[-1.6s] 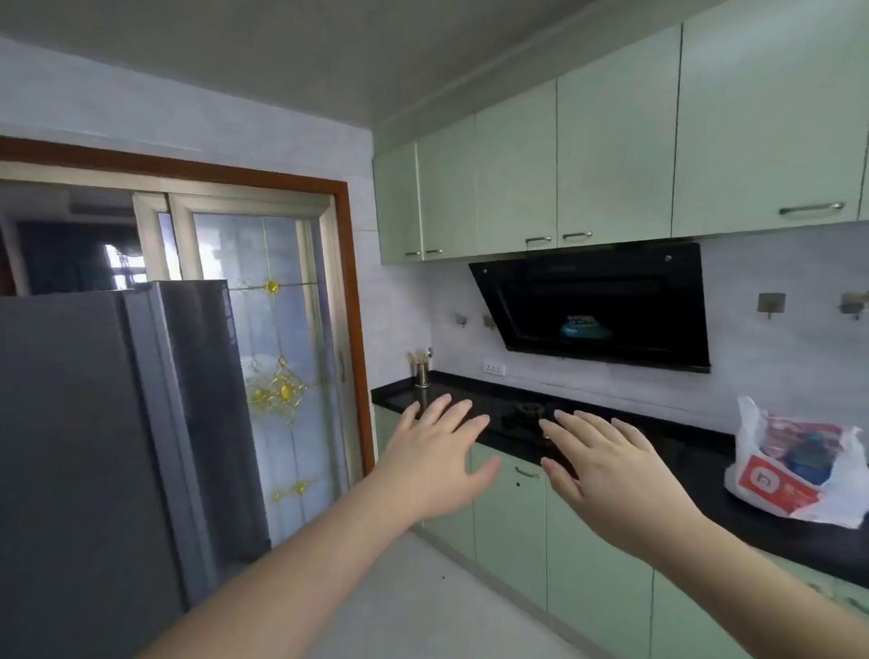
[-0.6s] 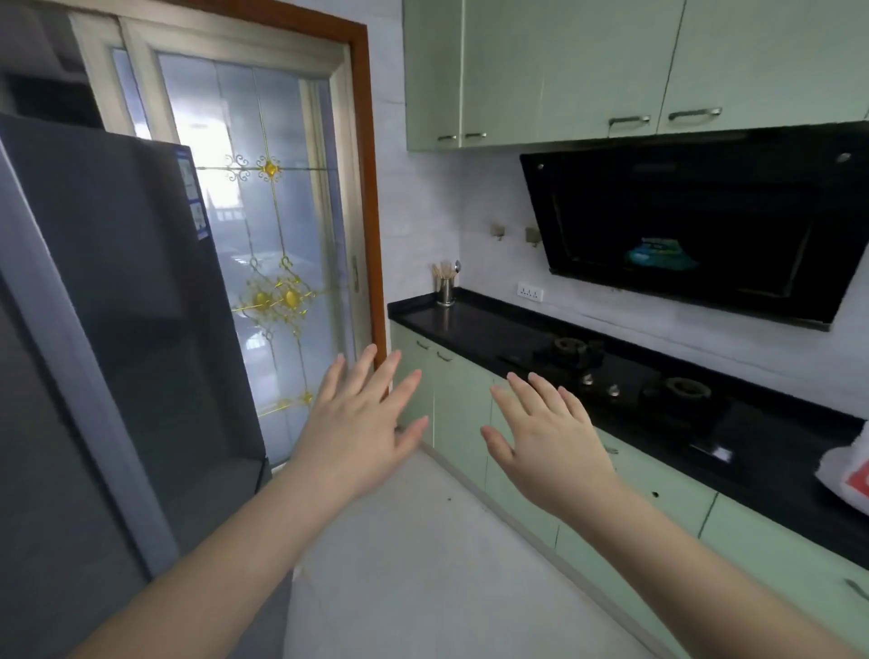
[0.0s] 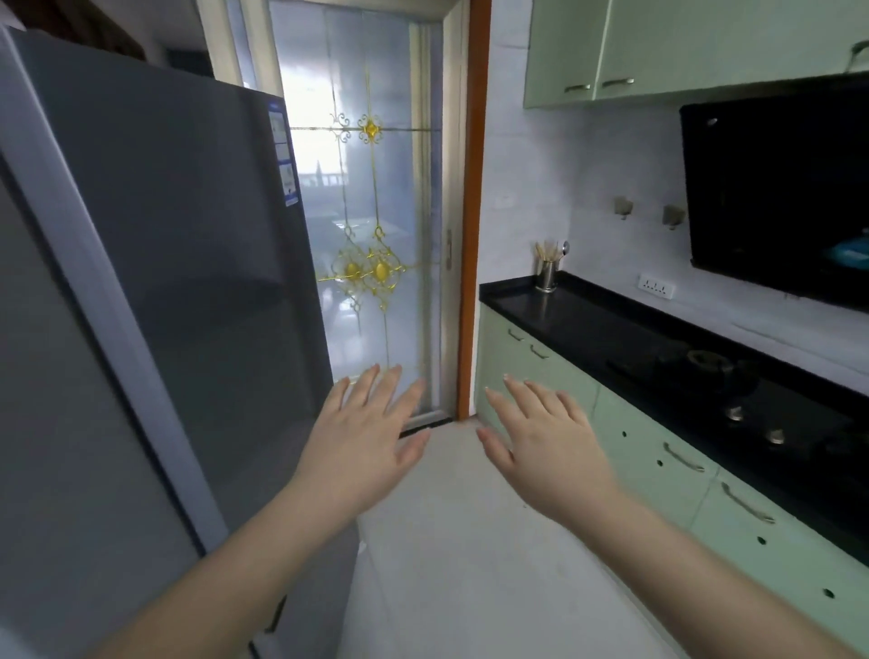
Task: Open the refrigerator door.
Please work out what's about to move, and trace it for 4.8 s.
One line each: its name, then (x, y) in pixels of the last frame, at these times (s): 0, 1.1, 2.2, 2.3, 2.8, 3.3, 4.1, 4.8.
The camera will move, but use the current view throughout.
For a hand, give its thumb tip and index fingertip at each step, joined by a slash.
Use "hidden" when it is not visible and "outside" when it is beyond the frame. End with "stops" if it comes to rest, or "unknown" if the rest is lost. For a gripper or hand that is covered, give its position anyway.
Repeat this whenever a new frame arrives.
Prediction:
grey refrigerator door: (190, 306) (190, 306) (190, 306) (190, 306) (237, 274) (241, 269) (317, 270) (409, 270)
left hand: (419, 435)/(407, 398) (218, 458)/(162, 445) (188, 437)/(121, 455) (197, 429)/(126, 449) (213, 417)/(137, 426) (198, 421)/(162, 442) (308, 416)/(277, 417) (381, 397)/(355, 362)
right hand: (482, 427)/(489, 396) (248, 394)/(222, 362) (189, 369)/(144, 350) (186, 368)/(138, 348) (169, 352)/(119, 315) (179, 350)/(138, 315) (290, 338)/(279, 320) (414, 350)/(401, 324)

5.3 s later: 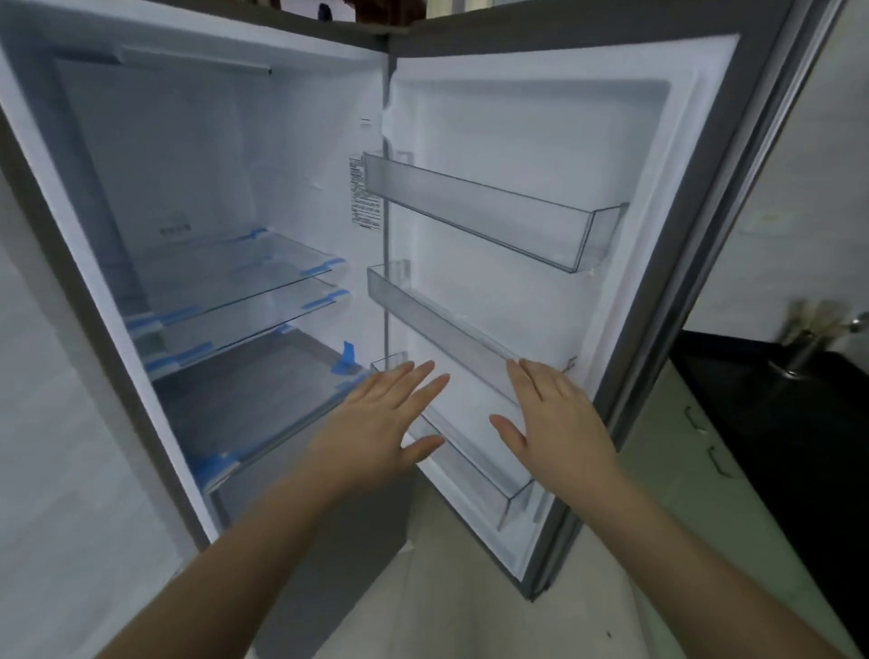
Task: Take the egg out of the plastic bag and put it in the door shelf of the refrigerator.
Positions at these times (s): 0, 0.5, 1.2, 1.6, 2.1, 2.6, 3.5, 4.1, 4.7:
grey refrigerator door: (505, 299) (523, 270) (517, 261) (516, 258) (503, 259) (503, 259) hidden hidden hidden
left hand: (443, 432)/(444, 367) (518, 358)/(517, 305) (538, 327)/(535, 289) (541, 330)/(535, 290) (571, 369)/(564, 338) (659, 443)/(663, 410) unknown
right hand: (495, 418)/(517, 369) (579, 373)/(596, 336) (600, 330)/(607, 301) (609, 344)/(616, 302) (648, 387)/(662, 347) (702, 505)/(736, 476) unknown

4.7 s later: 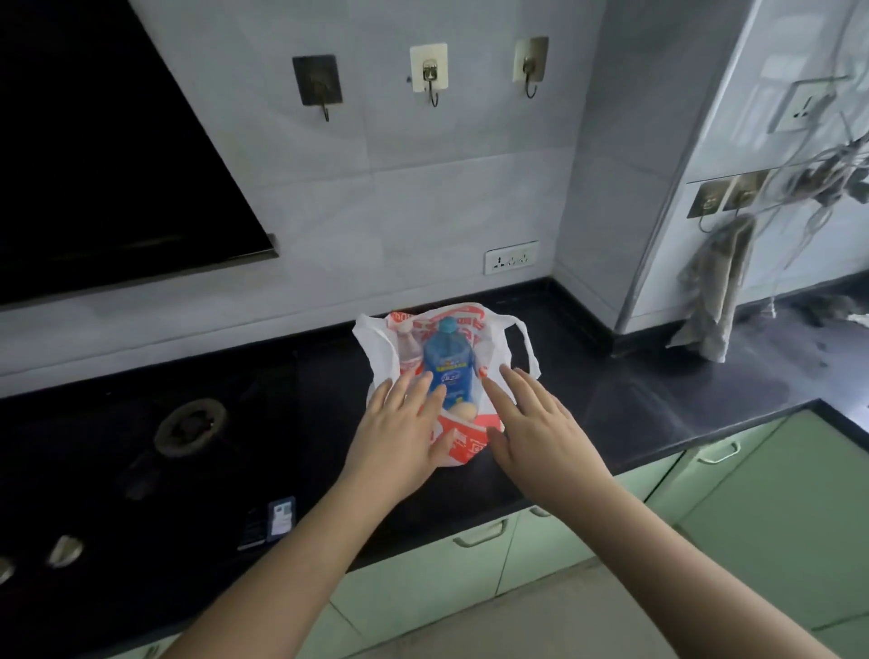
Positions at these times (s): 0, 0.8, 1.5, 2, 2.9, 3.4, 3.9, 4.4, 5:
white and red plastic bag: (448, 401) (445, 390) (440, 391) (446, 384) (444, 378) (449, 400) (444, 428) (451, 419) (447, 426)
left hand: (453, 425)/(442, 379) (450, 394)/(442, 396) (421, 401)/(424, 386) (400, 370)/(390, 324) (364, 353)/(365, 307) (374, 370)/(374, 336) (380, 394)/(380, 375) (401, 412)/(403, 397) (421, 450)/(411, 452)
right hand: (486, 425)/(484, 375) (472, 400)/(460, 390) (457, 388)/(461, 388) (484, 334)/(500, 310) (498, 312)/(499, 305) (508, 334)/(505, 339) (505, 378)/(497, 386) (515, 409)/(514, 394) (471, 445)/(474, 447)

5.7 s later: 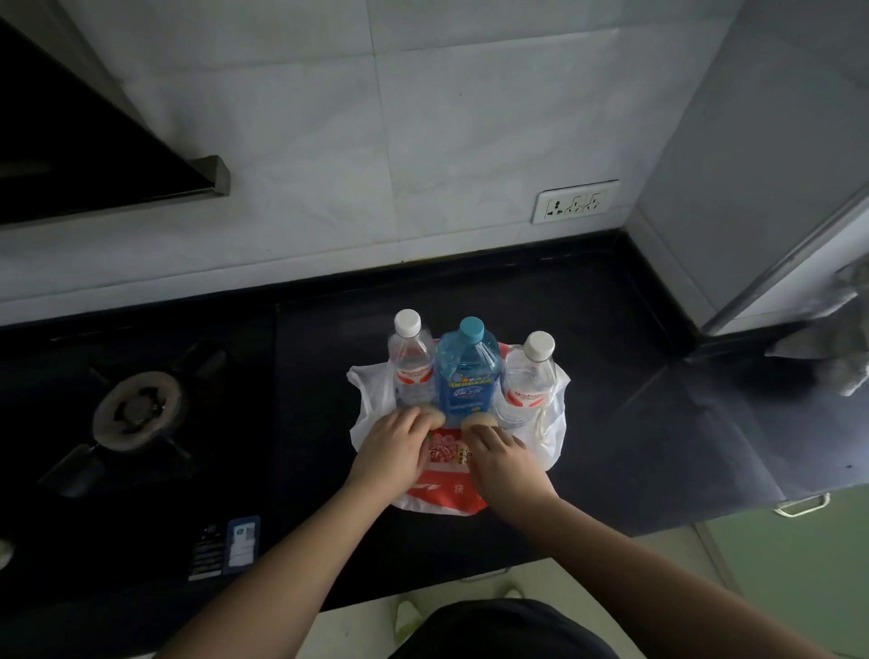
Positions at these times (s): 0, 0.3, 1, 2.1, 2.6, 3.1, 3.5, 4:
brown egg: (432, 416) hidden hidden (377, 426) (295, 441) (279, 530) outside hidden
brown egg: (479, 423) hidden hidden (449, 421) (386, 431) (391, 467) (327, 625) outside
left hand: (425, 444)/(435, 424) (430, 442)/(440, 418) (427, 432)/(436, 417) (366, 416)/(383, 413) (219, 464)/(291, 429) (207, 598)/(263, 531) outside unknown
right hand: (471, 459)/(464, 432) (474, 454)/(464, 417) (473, 461)/(470, 431) (446, 420)/(433, 407) (345, 455)/(328, 420) (378, 492)/(339, 481) outside unknown

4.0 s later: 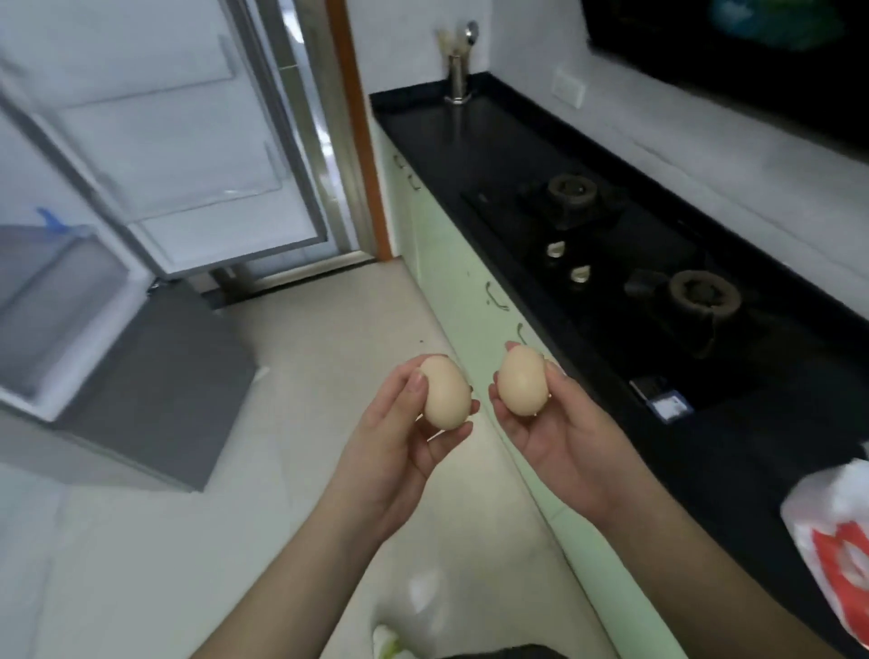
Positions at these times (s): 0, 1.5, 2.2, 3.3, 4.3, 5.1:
brown egg: (444, 391) (167, 188) (29, 108) (77, 28) (122, 75) (121, 79)
brown egg: (523, 380) (234, 180) (96, 110) (140, 21) (143, 68) (145, 71)
left hand: (428, 373)/(449, 364) (136, 170)/(170, 177) outside/(30, 97) (57, 10)/(75, 18) (129, 71)/(125, 72) (122, 79)/(126, 71)
right hand: (542, 364)/(504, 350) (238, 161)/(224, 169) (95, 89)/(88, 102) (136, 2)/(135, 17) (134, 66)/(139, 70) (138, 71)/(140, 65)

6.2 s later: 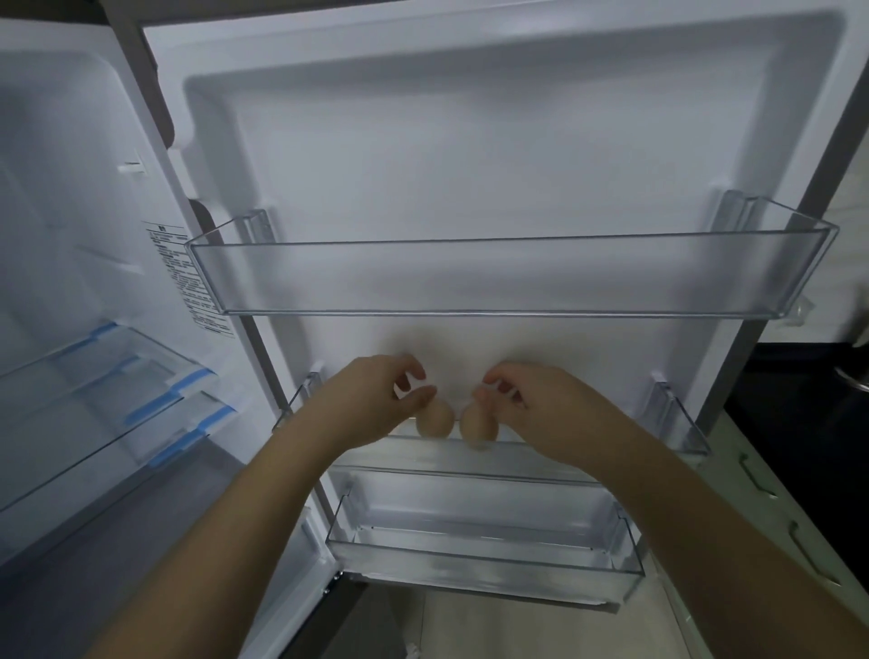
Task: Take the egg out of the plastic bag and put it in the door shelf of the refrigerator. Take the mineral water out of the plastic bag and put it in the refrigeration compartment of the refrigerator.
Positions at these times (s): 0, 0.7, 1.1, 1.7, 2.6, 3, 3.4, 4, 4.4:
left hand: (433, 386)/(425, 377) (456, 454)/(430, 412) (435, 502)/(408, 446) outside/(464, 600) unknown
right hand: (473, 387)/(482, 386) (508, 443)/(517, 425) (473, 502)/(499, 455) outside unknown

